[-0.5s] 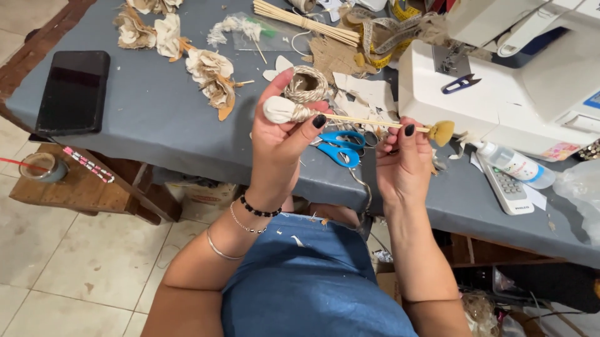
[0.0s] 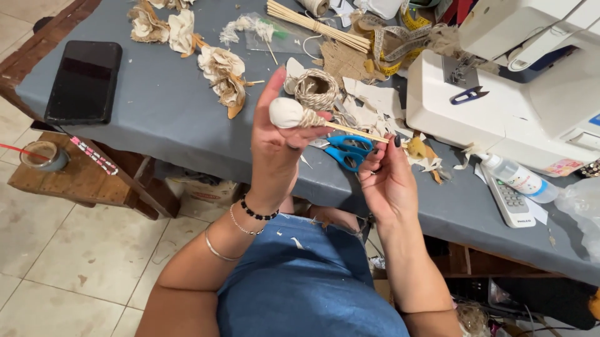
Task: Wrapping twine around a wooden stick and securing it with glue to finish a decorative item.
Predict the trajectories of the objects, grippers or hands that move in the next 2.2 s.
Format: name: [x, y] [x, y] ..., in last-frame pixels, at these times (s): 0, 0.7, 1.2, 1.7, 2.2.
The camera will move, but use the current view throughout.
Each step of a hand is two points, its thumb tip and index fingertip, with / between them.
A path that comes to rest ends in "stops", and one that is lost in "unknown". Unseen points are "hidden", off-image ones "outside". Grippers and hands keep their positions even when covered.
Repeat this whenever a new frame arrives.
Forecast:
wooden stick with twine-wrapped white bud and yellow end: [349, 130] [361, 132] [327, 138] [310, 126] [306, 115]
left hand: [304, 136]/[283, 80] [270, 130]/[257, 148] [365, 132]/[373, 127] [340, 125]/[344, 123] [340, 119]/[345, 109]
right hand: [393, 142]/[390, 138] [408, 144]/[404, 137] [383, 152]/[377, 141] [395, 161]/[405, 138] [400, 140]/[402, 121]

